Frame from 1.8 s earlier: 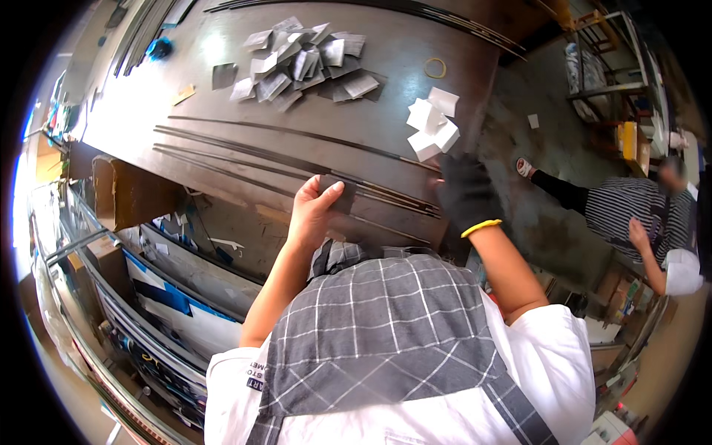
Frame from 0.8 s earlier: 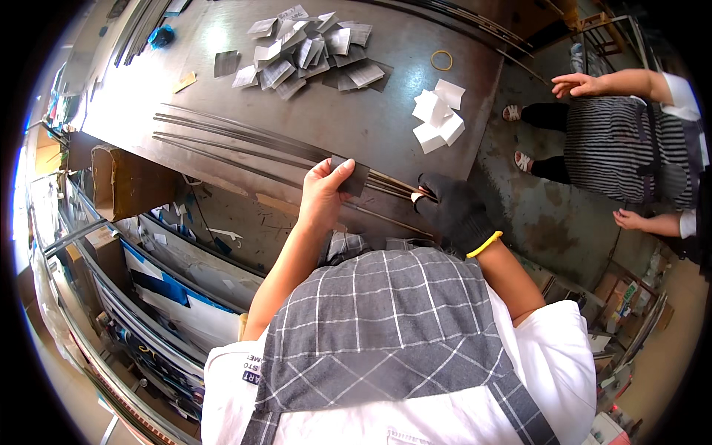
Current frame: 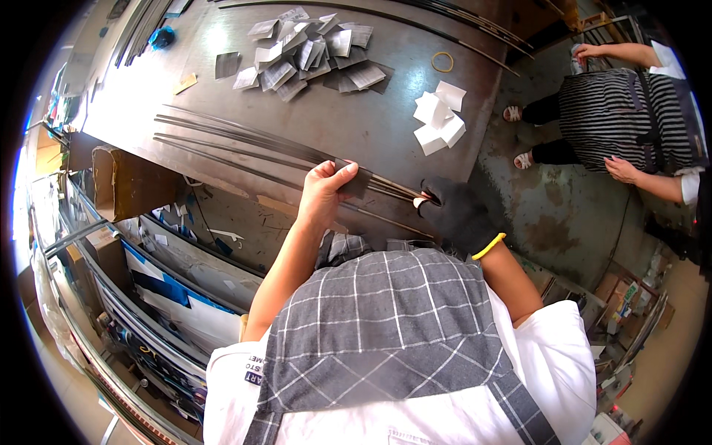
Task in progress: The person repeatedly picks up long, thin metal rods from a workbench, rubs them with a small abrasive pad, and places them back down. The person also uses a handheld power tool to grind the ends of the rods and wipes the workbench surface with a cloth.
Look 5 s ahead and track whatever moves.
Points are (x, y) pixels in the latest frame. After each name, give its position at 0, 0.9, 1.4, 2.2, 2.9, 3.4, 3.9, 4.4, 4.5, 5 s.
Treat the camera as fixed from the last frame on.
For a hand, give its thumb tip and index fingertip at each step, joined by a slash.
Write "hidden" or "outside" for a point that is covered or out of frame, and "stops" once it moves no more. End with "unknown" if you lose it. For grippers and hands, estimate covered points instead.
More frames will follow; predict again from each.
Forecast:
long thin dark rod: (303, 146) (299, 148) (303, 152) (307, 168) (304, 146) (296, 144) stops
long thin dark rod: (378, 13) (378, 13) (378, 13) (378, 13) (378, 13) (378, 13) (378, 13) (378, 13) (366, 13) (298, 57)
small dark square patch: (354, 180) (351, 183) (353, 172) (342, 192) hidden hidden hidden hidden hidden hidden
small dark square patch: hidden hidden hidden hidden (365, 75) (360, 73) (360, 127) (300, 158) (309, 170) (318, 190)
left hand: (352, 164)/(350, 165) (327, 156)/(355, 167) (338, 181)/(345, 171) (327, 184)/(333, 181) (316, 169)/(325, 165) (336, 144)/(335, 132) (350, 125)/(363, 112) (283, 162)/(317, 135) (291, 184)/(308, 146) (306, 176)/(307, 167)
right hand: (416, 201)/(428, 196) (397, 195)/(402, 185) (398, 205)/(396, 209) (385, 214)/(381, 217) (396, 179)/(398, 175) (372, 73)/(371, 65) (368, 138)/(371, 135) (486, 50)/(490, 44) (488, 50)/(488, 44) (447, 109)/(460, 112)

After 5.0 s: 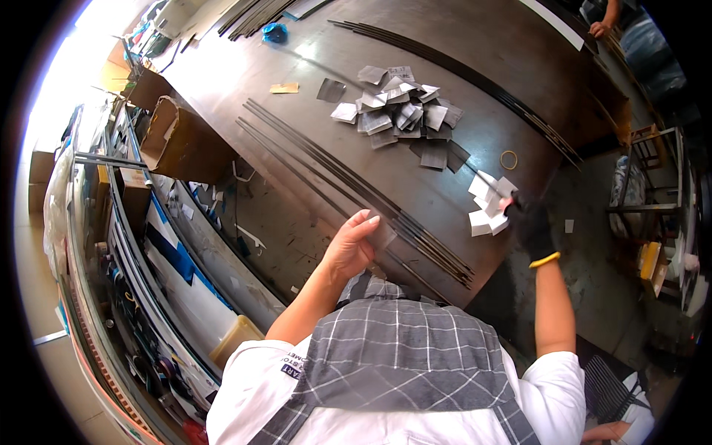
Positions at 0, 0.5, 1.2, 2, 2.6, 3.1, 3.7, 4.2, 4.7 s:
long thin dark rod: (403, 116) (370, 177) (376, 189) (374, 190) (372, 188) (371, 189) (369, 204) stops
small dark square patch: (378, 235) (391, 244) (411, 237) (411, 238) (411, 237) (411, 234) (403, 241) stops
left hand: (373, 219)/(376, 212) (389, 226)/(385, 227) (410, 222)/(408, 225) (411, 223)/(409, 225) (414, 226)/(414, 229) (406, 220)/(412, 228) (396, 236)/(408, 231) (390, 235)/(399, 232) (390, 232)/(394, 232)
right hand: (502, 202)/(511, 207) (456, 249)/(465, 254) (448, 258)/(457, 260) (447, 255)/(453, 265) (426, 238)/(443, 248) (430, 248)/(435, 253) (430, 268)/(431, 268) (423, 270)/(421, 277) (426, 268)/(418, 275)

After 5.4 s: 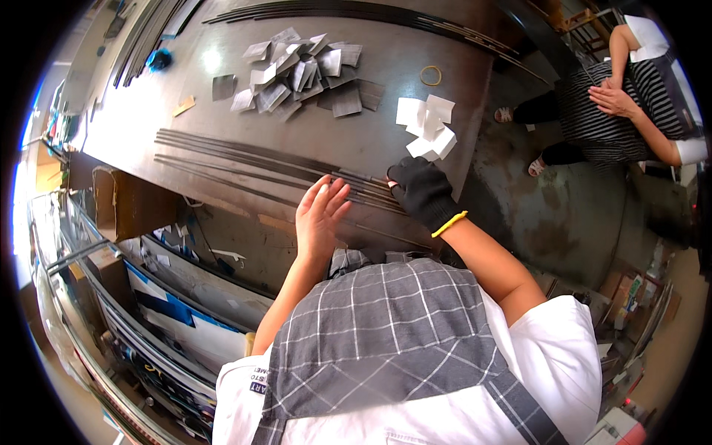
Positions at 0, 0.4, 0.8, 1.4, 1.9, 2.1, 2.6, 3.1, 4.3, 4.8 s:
bunch of white paper squares: (427, 127) (419, 130) (454, 152) (427, 169) (160, 263) (148, 283) (107, 255) (103, 253) hidden hidden
left hand: (322, 187)/(327, 176) (398, 161)/(396, 154) (456, 155)/(453, 149) (423, 226)/(423, 191) (147, 284)/(161, 257) (144, 286)/(148, 268) (110, 249)/(112, 237) (97, 251)/(101, 247) (237, 202)/(255, 208) (222, 204)/(228, 202)
right hand: (396, 181)/(399, 172) (417, 107)/(432, 94) (454, 152)/(473, 145) (437, 165)/(438, 153) (158, 248)/(156, 240) (145, 283)/(140, 277) (105, 257)/(100, 249) (107, 206)/(111, 203) (269, 188)/(270, 190) (309, 117)/(315, 118)

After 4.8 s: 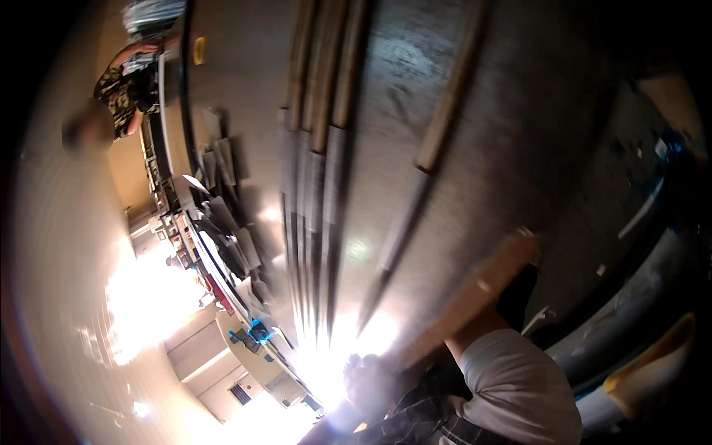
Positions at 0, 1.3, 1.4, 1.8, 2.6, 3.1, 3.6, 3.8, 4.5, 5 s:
long thin dark rod: (284, 200) (284, 200) (284, 200) (284, 200) (284, 200) (325, 268) (271, 259) (243, 275) stops
yellow-handled electric iron tool: hidden (592, 306) (518, 273) (385, 207) (409, 127) (551, 42) (470, 128) (463, 171) (436, 190) (429, 190)
left hand: (386, 371)/(378, 368) (357, 305)/(301, 275) (358, 293)/(307, 262) unknown
right hand: (380, 183)/(384, 176) (570, 375)/(603, 342) (537, 372)/(578, 324) (477, 318)/(492, 241) (529, 291)/(557, 205) (620, 276)/(647, 193) (574, 291)/(596, 184) (555, 303)/(574, 192) (519, 293)/(538, 191) (507, 303)/(532, 187)

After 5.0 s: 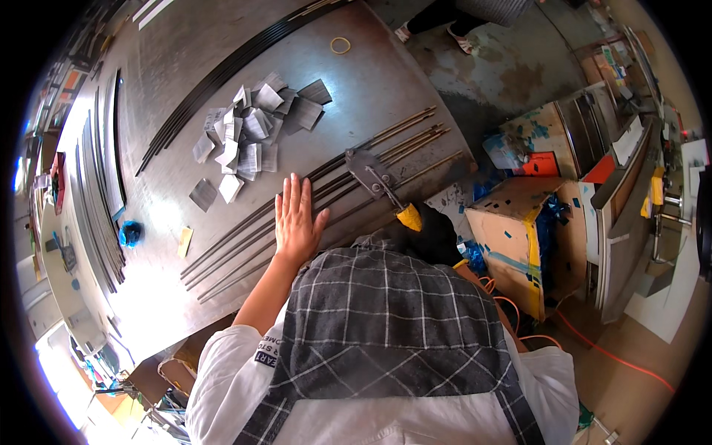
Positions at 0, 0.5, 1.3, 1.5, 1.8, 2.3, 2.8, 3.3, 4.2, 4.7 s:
long thin dark rod: (317, 190) (317, 190) (317, 190) (317, 190) (317, 190) (317, 190) (317, 190) (317, 190) (298, 204) (334, 188)
yellow-handled electric iron tool: (385, 189) (392, 185) (392, 185) (396, 180) (398, 180) (431, 189) (383, 199) (397, 191) (432, 189) (410, 197)
right hand: (398, 227)/(411, 203) (405, 225)/(417, 205) (406, 226)/(418, 202) (409, 225)/(420, 202) (411, 224)/(420, 205) (427, 233)/(435, 228) (406, 238)/(415, 212) (411, 233)/(420, 208) (428, 236)/(434, 230) (422, 242)/(429, 226)

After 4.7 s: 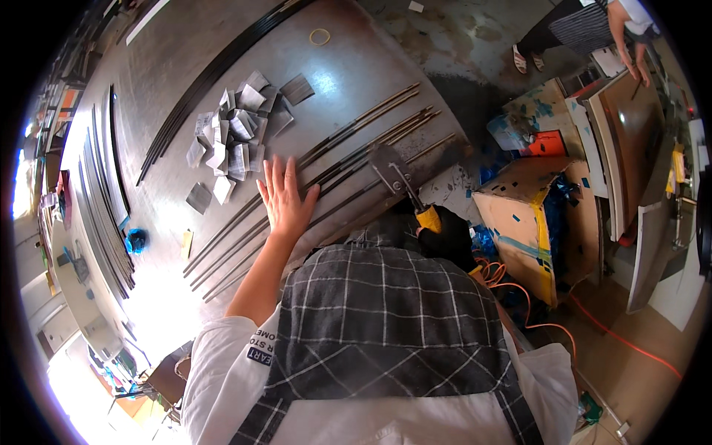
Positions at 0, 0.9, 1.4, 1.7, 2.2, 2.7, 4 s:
long thin dark rod: (320, 186) (320, 186) (320, 186) (320, 186) (320, 186) (290, 196) (325, 169)
yellow-handled electric iron tool: (404, 185) (396, 189) (386, 189) (394, 188) (403, 183) (426, 185) (407, 187)
left hand: (314, 186)/(291, 156) (309, 178)/(286, 152) (311, 180)/(286, 154) (312, 181)/(287, 155) (312, 175)/(288, 148) (375, 117)/(357, 93) (324, 175)/(303, 151)
right hand: (418, 230)/(426, 213) (410, 233)/(422, 212) (400, 230)/(416, 208) (410, 232)/(421, 210) (419, 227)/(429, 208) (428, 231)/(437, 221) (420, 231)/(429, 214)

